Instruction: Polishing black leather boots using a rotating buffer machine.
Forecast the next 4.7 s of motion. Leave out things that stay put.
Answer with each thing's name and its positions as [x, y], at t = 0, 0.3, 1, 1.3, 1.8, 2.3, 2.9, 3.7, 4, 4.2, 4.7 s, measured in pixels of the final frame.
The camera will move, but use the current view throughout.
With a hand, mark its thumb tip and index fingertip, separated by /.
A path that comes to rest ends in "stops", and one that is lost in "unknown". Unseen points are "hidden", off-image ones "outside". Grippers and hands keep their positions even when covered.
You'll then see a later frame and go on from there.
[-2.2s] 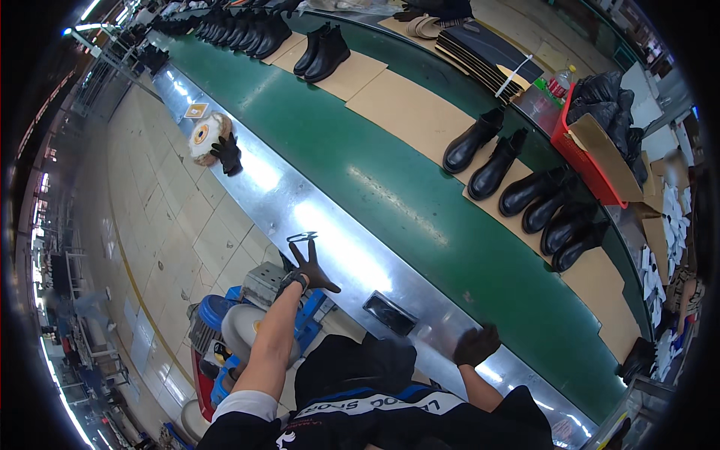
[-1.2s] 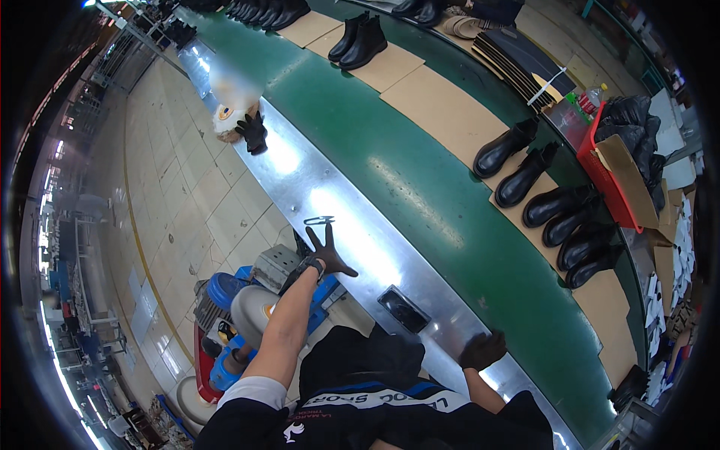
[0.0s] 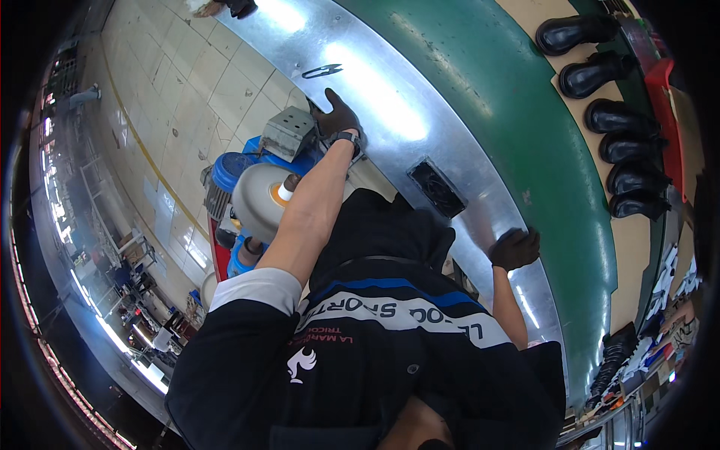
black leather ankle boot: hidden hidden hidden hidden hidden hidden hidden outside [424, 33] [411, 183] [273, 233]
black polishing wax block: [435, 188] [435, 188] [435, 188] [435, 188] [435, 188] [435, 188] [435, 188] [435, 188] [435, 188] [441, 182] [449, 171]
left hand: [329, 92]/[315, 112] [327, 91]/[318, 110] [330, 78]/[324, 104] [321, 81]/[321, 104] [310, 79]/[317, 105] [341, 109]/[337, 120] [336, 110]/[337, 118] [343, 116]/[346, 130] [345, 105]/[329, 112] [392, 120]/[414, 122] [278, 215]/[310, 183]
right hand: [524, 230]/[534, 230] [523, 230]/[533, 230] [532, 231]/[540, 230] [528, 231]/[537, 226] [523, 230]/[533, 226] [534, 234]/[544, 236] outside outside [461, 2]/[472, 2] [461, 136]/[474, 138] [452, 187]/[472, 160]

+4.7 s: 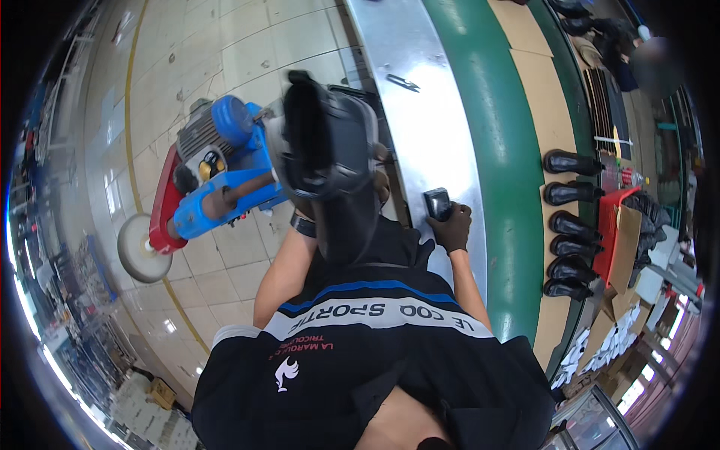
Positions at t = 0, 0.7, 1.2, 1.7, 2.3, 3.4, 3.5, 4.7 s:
black leather ankle boot: [332, 163] [204, 244] [230, 244] [251, 232] stops
black polishing wax block: [439, 205] [414, 201] [353, 212] [352, 211] [342, 217] [340, 246] [342, 246] [347, 222]
left hand: [331, 154]/[371, 145] [190, 237]/[213, 216] [204, 238]/[238, 222] [223, 230]/[251, 220] [223, 231]/[252, 219] [224, 228]/[254, 217] [224, 229]/[254, 218] [221, 235]/[250, 222]
right hand: [430, 220]/[454, 205] [409, 217]/[424, 200] [344, 220]/[359, 207] [344, 218]/[358, 207] [338, 218]/[347, 213] [358, 254]/[336, 237] [359, 253]/[337, 237] [354, 229]/[354, 192]

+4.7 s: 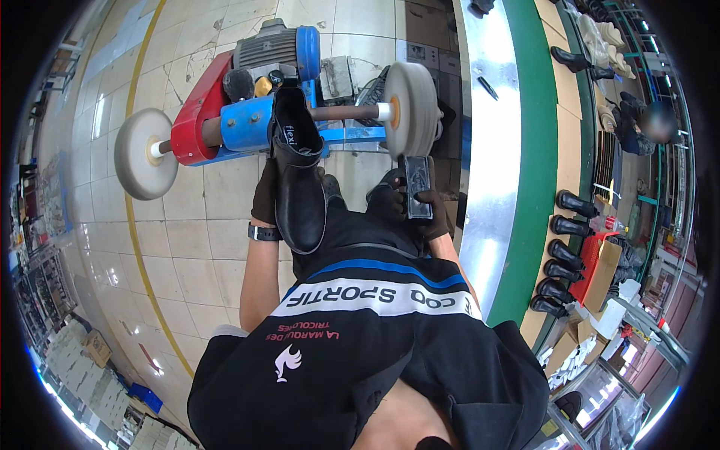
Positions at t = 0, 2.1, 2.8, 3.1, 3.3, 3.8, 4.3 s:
black leather ankle boot: [298, 169] [442, 220] [429, 216] [412, 188] [419, 201] [384, 185] [429, 199]
black polishing wax block: [417, 188] hidden [504, 188] stops
left hand: [264, 162]/[300, 161] [429, 196]/[444, 193] [370, 149]/[411, 167] [365, 125]/[396, 142] [366, 132]/[399, 148] [372, 146]/[406, 162] [363, 149]/[404, 161]
right hand: [422, 197]/[419, 165] [495, 223]/[488, 176] [432, 243]/[428, 228] [408, 205]/[411, 190] [415, 221]/[409, 213] [402, 213]/[405, 174] [426, 226]/[433, 201]

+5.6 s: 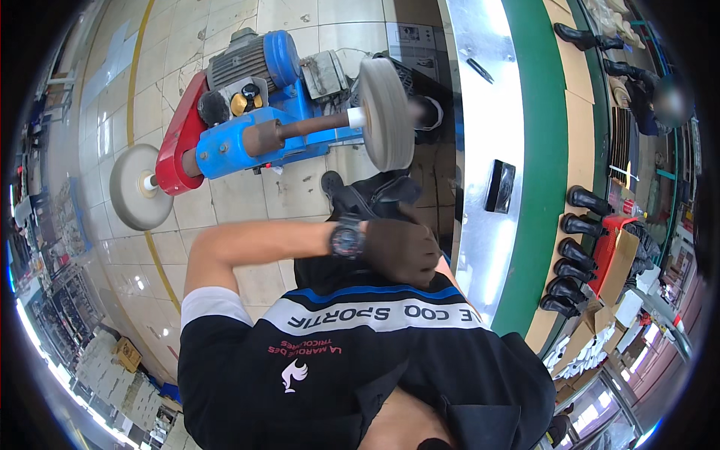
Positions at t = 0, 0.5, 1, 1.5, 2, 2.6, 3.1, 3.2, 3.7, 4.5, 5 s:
black leather ankle boot: [377, 197] [387, 204] [377, 194] [388, 210] [413, 209] [404, 202] [384, 187] [378, 182] [341, 170] [590, 177] [590, 177]
left hand: [413, 265]/[425, 258] [357, 156]/[372, 166] [353, 163]/[343, 170] [380, 184]/[391, 175] [382, 182]/[397, 177] [379, 194]/[384, 187] [356, 176]/[369, 167] [352, 169]/[364, 158] [331, 163]/[337, 158] [419, 132]/[422, 142] [431, 150]/[434, 132]
right hand: [406, 226]/[395, 214] [395, 187]/[375, 186] [374, 234]/[393, 190] [402, 241]/[414, 200] [432, 233]/[410, 226] [422, 210]/[427, 186] [409, 168]/[388, 167] [402, 160]/[378, 158] [372, 153]/[354, 158] [567, 173]/[566, 169] [542, 112]/[538, 109]

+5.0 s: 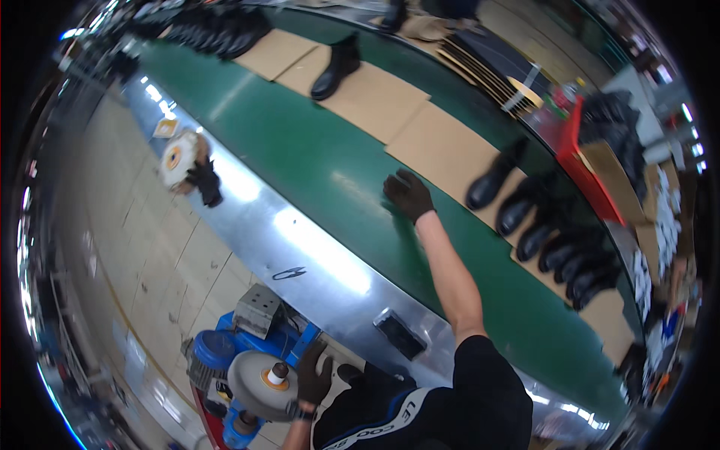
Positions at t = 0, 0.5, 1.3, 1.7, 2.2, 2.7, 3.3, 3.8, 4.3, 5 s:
black leather ankle boot: [336, 67] [366, 61] [361, 220] [322, 413] [350, 437] [341, 400] [317, 442] [320, 427] [326, 399] [322, 415]
left hand: [338, 357]/[330, 340] [387, 315]/[367, 280] [365, 274]/[294, 244] [307, 366]/[277, 334] [313, 379]/[335, 365] [297, 353]/[316, 336] [292, 396]/[279, 393] [318, 387]/[303, 387] [344, 369]/[336, 363] [300, 388]/[293, 385]
right hand: [415, 168]/[410, 170] [357, 56]/[362, 39] [428, 168]/[425, 160] [479, 358]/[491, 330] [394, 432]/[384, 422] [349, 385]/[343, 382] [361, 430]/[342, 404] [352, 419]/[330, 397] [343, 407]/[339, 382] [357, 386]/[351, 391]

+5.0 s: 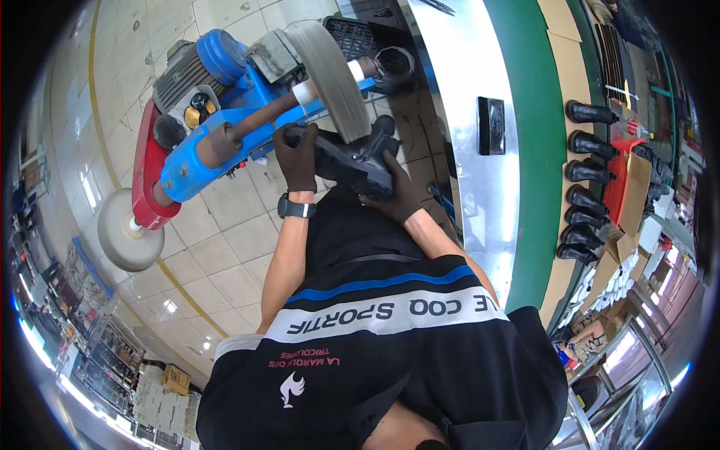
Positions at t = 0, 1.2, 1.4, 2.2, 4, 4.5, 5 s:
black leather ankle boot: [351, 161] [376, 173] [364, 165] [363, 179] [371, 163] [358, 130] [371, 153]
left hand: [313, 127]/[296, 126] [331, 144]/[324, 134] [327, 126]/[344, 125] [325, 156]/[326, 141] [300, 128]/[340, 132] [318, 104]/[338, 112] [342, 149]/[352, 145]
right hand: [387, 154]/[366, 162] [382, 163]/[364, 165] [369, 151]/[356, 155] [382, 212]/[374, 157] [385, 137]/[374, 140] [369, 111]/[355, 124] [379, 163]/[370, 153]

